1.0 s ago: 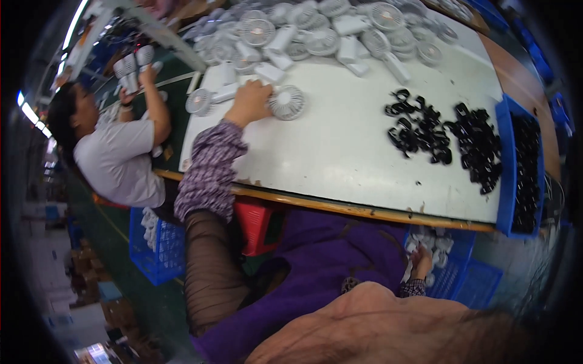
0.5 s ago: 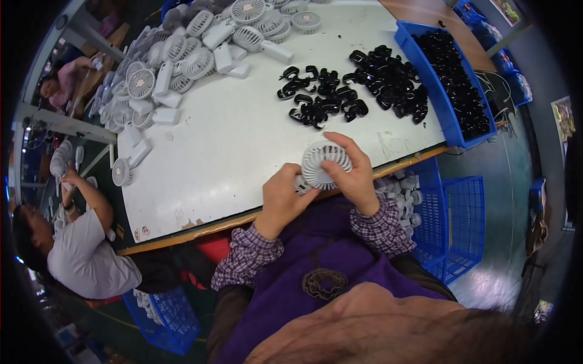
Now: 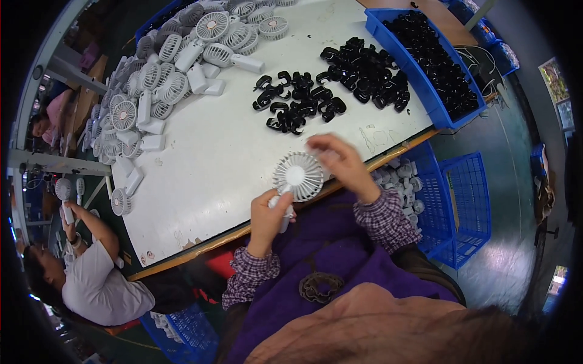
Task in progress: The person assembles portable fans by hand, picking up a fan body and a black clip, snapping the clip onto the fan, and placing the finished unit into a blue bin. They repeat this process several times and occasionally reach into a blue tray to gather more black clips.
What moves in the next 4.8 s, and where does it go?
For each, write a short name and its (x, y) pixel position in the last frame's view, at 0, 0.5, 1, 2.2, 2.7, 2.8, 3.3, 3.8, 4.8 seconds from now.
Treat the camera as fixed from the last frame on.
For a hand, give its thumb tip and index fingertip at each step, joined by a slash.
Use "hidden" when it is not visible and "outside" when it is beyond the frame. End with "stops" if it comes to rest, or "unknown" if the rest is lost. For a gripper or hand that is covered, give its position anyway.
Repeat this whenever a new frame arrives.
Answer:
white handheld fan: (293, 186) (254, 171) (276, 155) (296, 166) (361, 183) (386, 195) hidden hidden hidden
black plastic clip: hidden (355, 97) (285, 176) (295, 176) (354, 192) hidden hidden hidden hidden
white handheld fan: hidden hidden hidden (142, 178) (142, 178) (142, 178) (142, 178) (150, 176) (292, 191)
left hand: (287, 194)/(288, 201) (254, 193)/(259, 184) (289, 181)/(279, 175) (292, 193)/(315, 199) (345, 209)/(359, 214) (355, 221)/(361, 220) (215, 190)/(221, 191) (163, 180)/(159, 180) (290, 200)/(290, 212)
right hand: (323, 154)/(316, 142) (353, 102)/(352, 102) (304, 172)/(299, 180) (308, 170)/(290, 154) (367, 196)/(351, 172) (389, 202)/(376, 182) (402, 171)/(397, 171) (391, 176)/(386, 177) (317, 166)/(308, 155)

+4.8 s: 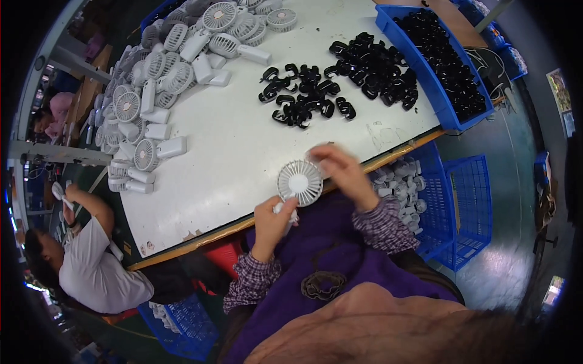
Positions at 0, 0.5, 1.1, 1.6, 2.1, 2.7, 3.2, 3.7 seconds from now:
white handheld fan: (296, 190) (276, 191) (259, 155) (283, 167) (306, 170) (328, 176) (404, 224) hidden
black plastic clip: (345, 108) (345, 110) (289, 171) (283, 186) (302, 181) hidden hidden hidden
left hand: (294, 199)/(293, 210) (279, 187)/(285, 188) (287, 180)/(272, 164) (294, 184)/(286, 182) (295, 170)/(325, 192) (301, 204)/(329, 207) (343, 204)/(351, 214) (188, 185)/(195, 188)
right hand: (322, 165)/(314, 154) (351, 117)/(350, 112) (314, 158)/(305, 167) (307, 179)/(305, 182) (313, 143)/(305, 129) (326, 184)/(302, 166) (399, 220)/(405, 216) (392, 189)/(389, 188)

